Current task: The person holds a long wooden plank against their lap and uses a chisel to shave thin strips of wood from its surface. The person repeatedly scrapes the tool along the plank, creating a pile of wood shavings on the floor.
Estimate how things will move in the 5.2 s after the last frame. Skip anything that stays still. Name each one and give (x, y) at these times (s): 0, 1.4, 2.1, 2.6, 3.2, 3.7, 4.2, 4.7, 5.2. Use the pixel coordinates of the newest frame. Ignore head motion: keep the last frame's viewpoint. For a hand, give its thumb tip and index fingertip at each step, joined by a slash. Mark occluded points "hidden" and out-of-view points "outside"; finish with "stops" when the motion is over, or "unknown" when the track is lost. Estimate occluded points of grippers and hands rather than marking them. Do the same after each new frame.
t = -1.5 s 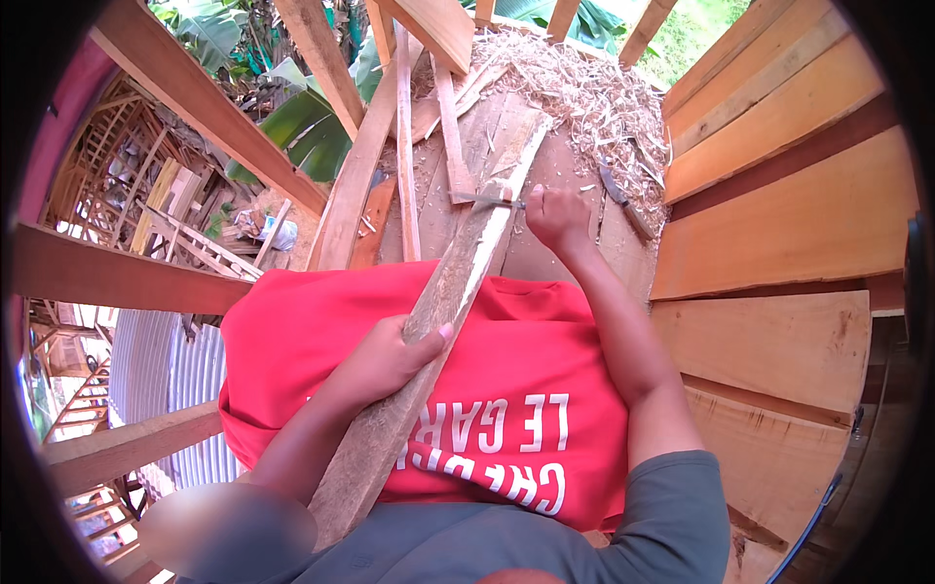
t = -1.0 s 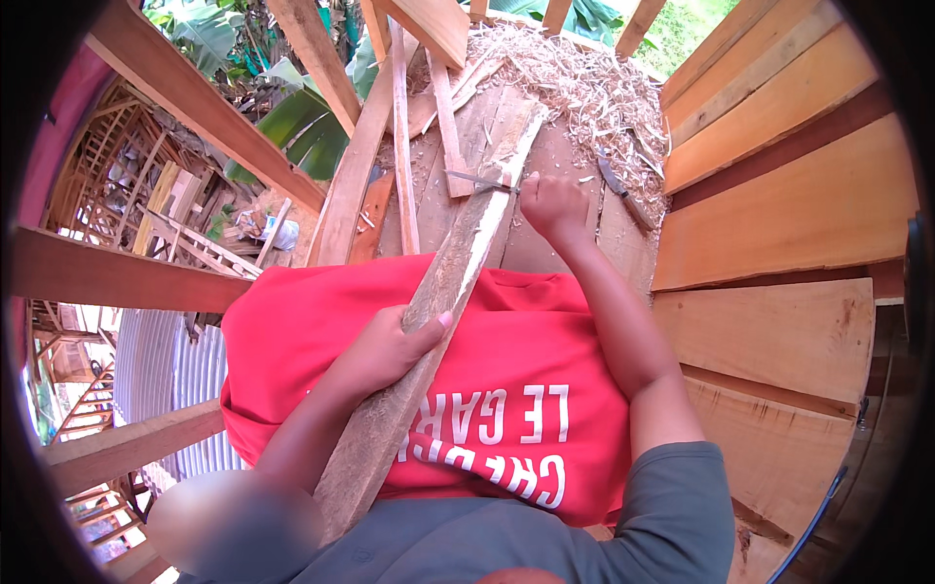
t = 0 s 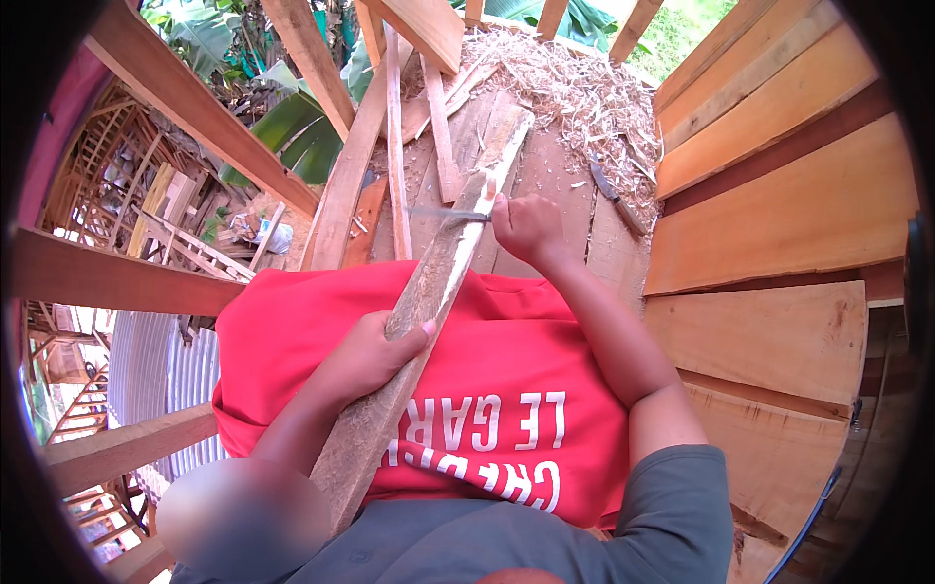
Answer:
thin-bladed knife with dark handle: (470, 216) (504, 176) (509, 181) (553, 126) (508, 163) (533, 177) (512, 164) (539, 172) (516, 165)
left hand: (438, 321)/(428, 333) (440, 329)/(436, 340) (442, 339)/(435, 346) (431, 334)/(433, 344) (441, 341)/(436, 348) stops
right hand: (499, 204)/(511, 222) (543, 171)/(548, 193) (541, 174)/(552, 192) (552, 149)/(548, 161) (515, 181)/(549, 202) (529, 170)/(561, 207) (517, 184)/(551, 202) (542, 163)/(561, 206) (529, 170)/(545, 211)

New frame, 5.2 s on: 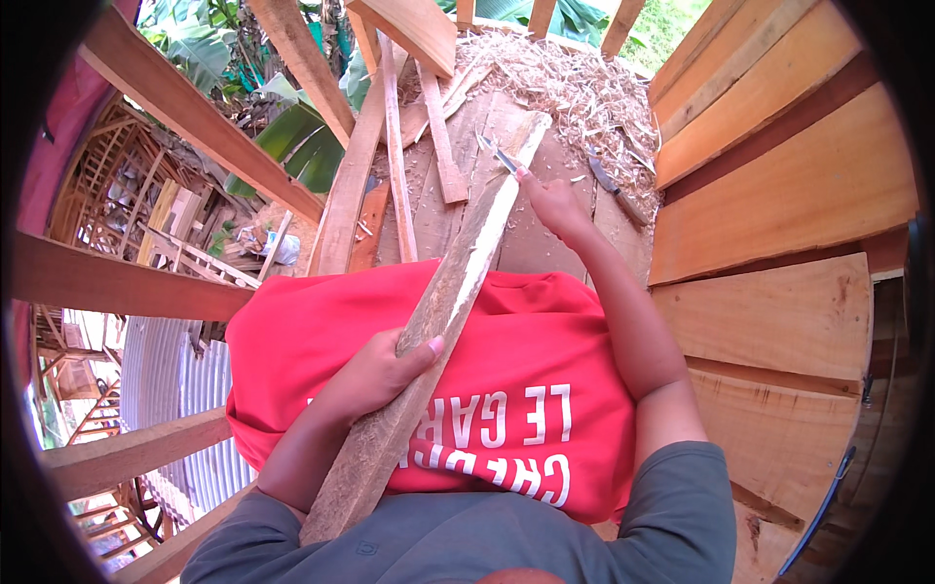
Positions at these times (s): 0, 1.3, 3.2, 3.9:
long wooden plank: (438, 315) (442, 312) (429, 299) (437, 290)
thin-bladed knife with dark handle: (511, 166) (581, 117) (529, 218) (535, 232)
left hand: (444, 341)/(439, 351) (443, 341)/(441, 351) (424, 334)/(426, 343) (429, 332)/(430, 342)
right hand: (524, 171)/(542, 210) (596, 145)/(588, 162) (558, 215)/(563, 205) (558, 250)/(564, 254)

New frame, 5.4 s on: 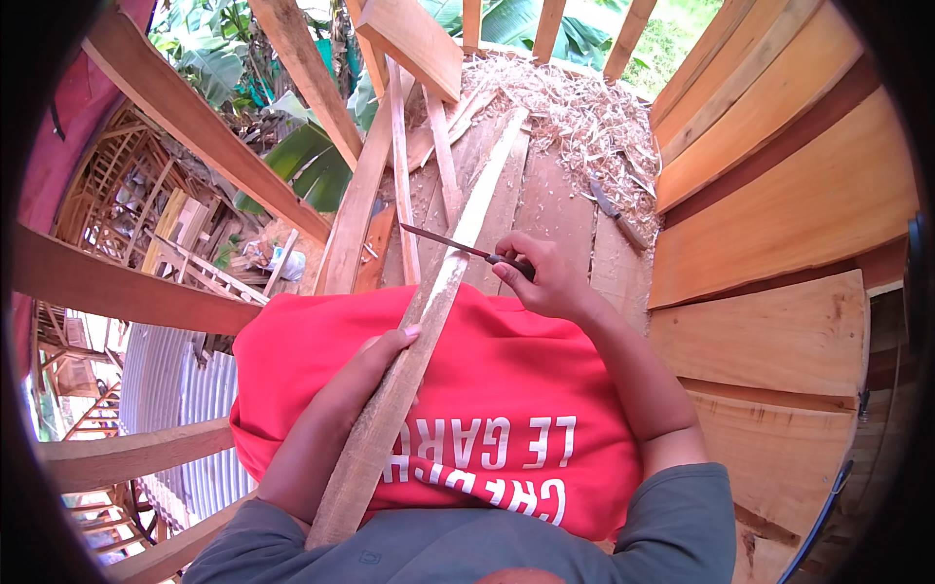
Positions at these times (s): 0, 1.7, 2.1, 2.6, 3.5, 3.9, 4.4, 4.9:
thin-bladed knife with dark handle: (470, 251) (487, 218) (507, 214) (471, 251) (463, 229) (466, 228) (473, 223) (521, 181)
right hand: (499, 261)/(504, 259) (518, 219)/(522, 249) (526, 221)/(531, 248) (497, 241)/(505, 266) (493, 232)/(503, 258) (488, 228)/(496, 253) (500, 218)/(507, 240) (534, 199)/(535, 225)

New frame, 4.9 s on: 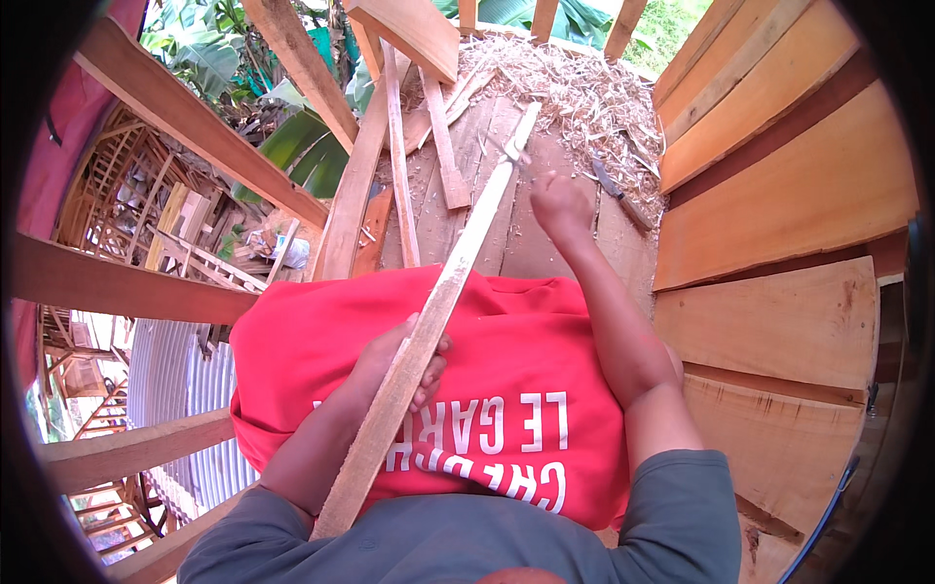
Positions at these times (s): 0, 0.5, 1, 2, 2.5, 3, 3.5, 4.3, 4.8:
long wooden plank: (434, 312) (426, 317) (410, 308) (434, 323) (432, 352) (422, 365) (421, 475) (423, 552) (398, 415)
thin-bladed knife with dark handle: (519, 161) (451, 242) (456, 231) (576, 214) stops
left hand: (412, 311)/(438, 350) (405, 312)/(433, 353) (391, 303)/(424, 343) (409, 315)/(436, 355) (420, 322)/(448, 366) (410, 329)/(440, 375) (411, 428)/(454, 472) (404, 536)/(459, 554) (375, 375)/(424, 427)
right hand: (532, 179)/(534, 205) (507, 213)/(517, 240) (498, 215)/(504, 243) (587, 303)/(607, 295) (624, 255)/(634, 256) (645, 305)/(662, 312) (745, 353)/(747, 353) (647, 296)/(659, 279) (536, 346)/(544, 330)

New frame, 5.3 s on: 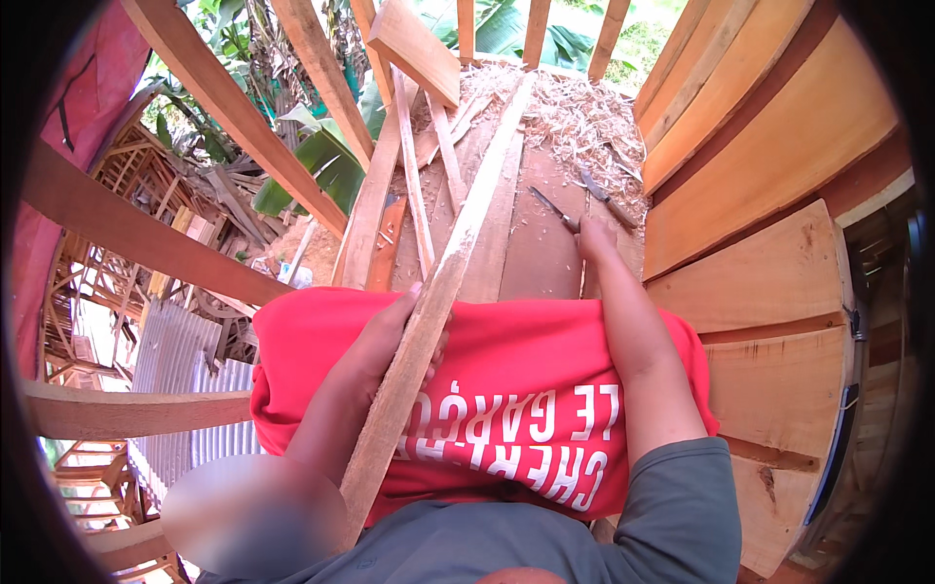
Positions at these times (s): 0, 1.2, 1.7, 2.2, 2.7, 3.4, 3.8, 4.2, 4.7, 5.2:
long wooden plank: (435, 304) (448, 325) (452, 319) (430, 294) (434, 288) (443, 295) (442, 294) (442, 287) (454, 268) (455, 290)
thin-bladed knife with dark handle: (557, 212) (578, 196) (535, 223) (509, 253) (541, 245) (577, 211) (548, 184) (531, 186) (521, 177) (497, 193)
left hand: (421, 280)/(444, 323) (432, 301)/(458, 347) (442, 294)/(463, 340) (420, 269)/(442, 309) (418, 278)/(442, 313) (424, 283)/(446, 319) (425, 281)/(447, 319) (425, 279)/(444, 317) (428, 275)/(450, 315) (442, 277)/(456, 316)
right hand: (583, 232)/(590, 221) (606, 219)/(600, 206) (563, 233)/(557, 221) (541, 241)/(531, 232) (570, 238)/(561, 228) (584, 217)/(580, 213) (561, 200)/(566, 201) (546, 206)/(549, 206) (538, 195)/(537, 196) (512, 215)/(515, 205)

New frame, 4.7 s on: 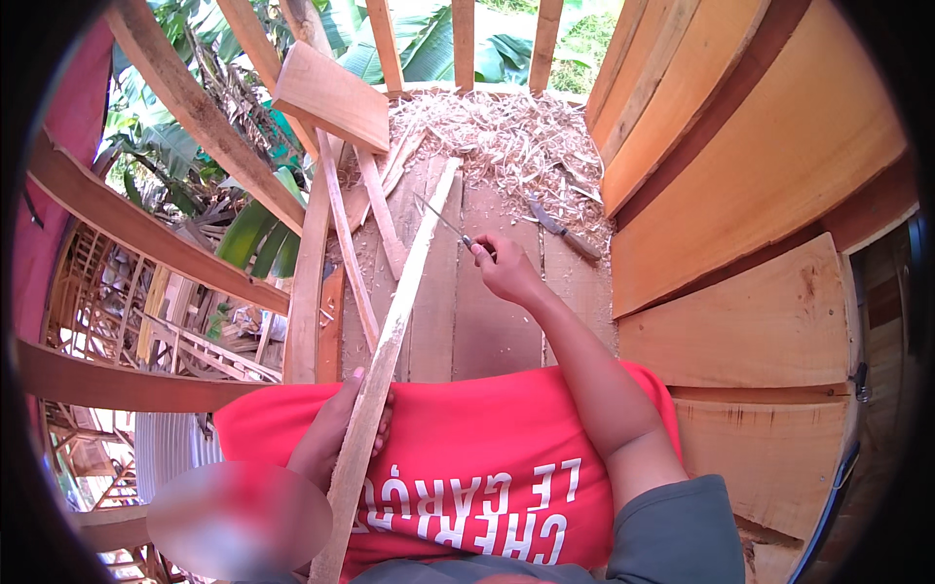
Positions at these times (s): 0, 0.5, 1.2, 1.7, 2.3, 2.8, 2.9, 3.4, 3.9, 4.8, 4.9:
long wooden plank: (384, 358) (387, 384) stops
thin-bladed knife with dark handle: (454, 229) (424, 258) (411, 322) (402, 330) (410, 314) (410, 309) (435, 269) (419, 298) (400, 339) (435, 271) (420, 291)
left hand: (358, 371)/(388, 407) (370, 373)/(393, 408) (377, 371)/(398, 407) (377, 376)/(395, 413) (376, 378)/(395, 413) (377, 382)/(395, 414) (380, 383)/(396, 415) (378, 384)/(394, 419) (380, 389)/(392, 419) (372, 386)/(393, 417) (368, 387)/(390, 418)
right hand: (475, 248)/(475, 247) (444, 281)/(446, 269) (442, 295)/(467, 319) (433, 297)/(458, 319) (431, 292)/(454, 313) (434, 279)/(459, 302) (460, 248)/(480, 274) (445, 270)/(468, 294) (434, 282)/(467, 305) (460, 252)/(481, 278) (454, 258)/(476, 283)

